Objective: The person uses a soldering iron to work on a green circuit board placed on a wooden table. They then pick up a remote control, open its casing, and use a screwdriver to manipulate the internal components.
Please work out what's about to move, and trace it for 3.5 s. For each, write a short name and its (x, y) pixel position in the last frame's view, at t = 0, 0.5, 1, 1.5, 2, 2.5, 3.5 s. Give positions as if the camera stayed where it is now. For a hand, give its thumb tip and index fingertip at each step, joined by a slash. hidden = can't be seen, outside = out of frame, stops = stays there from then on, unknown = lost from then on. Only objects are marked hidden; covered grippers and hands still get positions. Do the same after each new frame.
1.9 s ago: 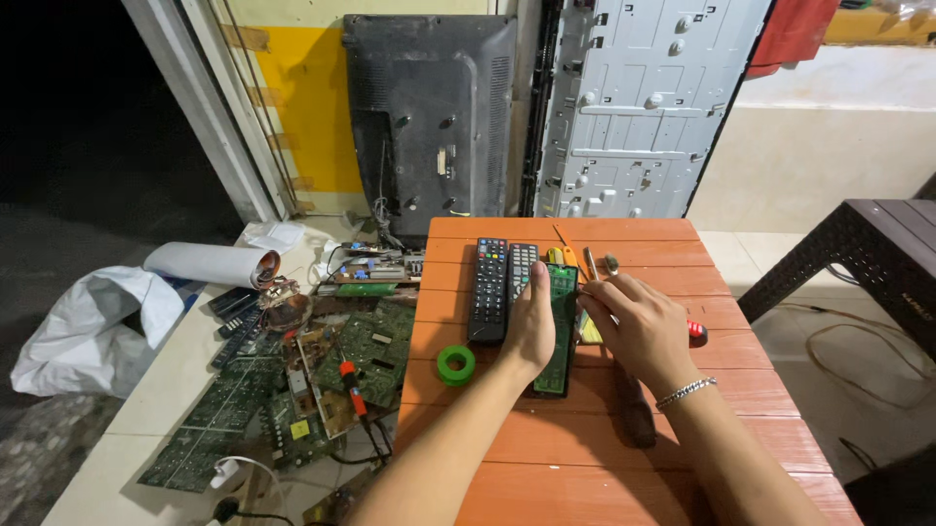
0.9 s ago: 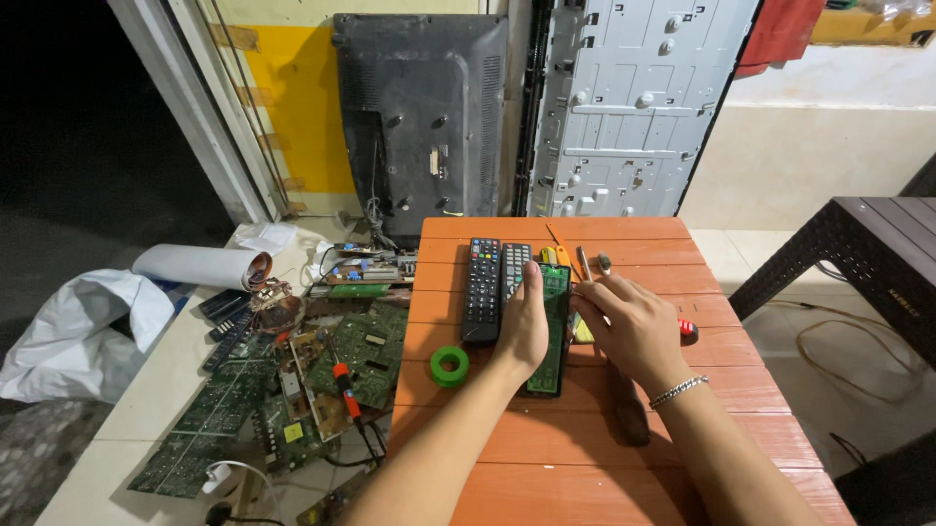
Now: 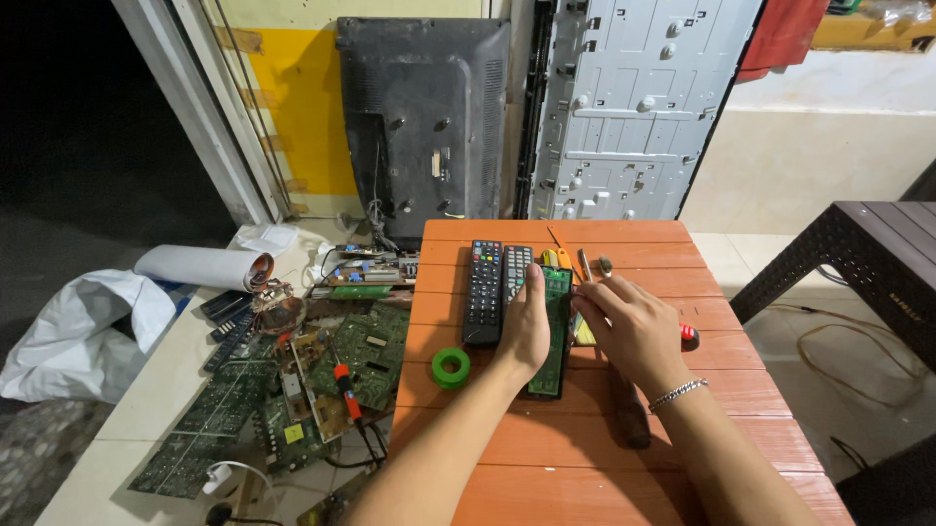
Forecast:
left hand: (533, 263)/(541, 266) (531, 263)/(542, 264) (532, 264)/(541, 267) (532, 262)/(542, 268) (532, 262)/(542, 266) (534, 262)/(543, 267) (534, 274)/(550, 282)
right hand: (579, 299)/(579, 294) (582, 299)/(581, 293) (580, 300)/(580, 296) (582, 299)/(583, 293) (581, 299)/(581, 295) (579, 299)/(581, 295) (604, 282)/(604, 276)

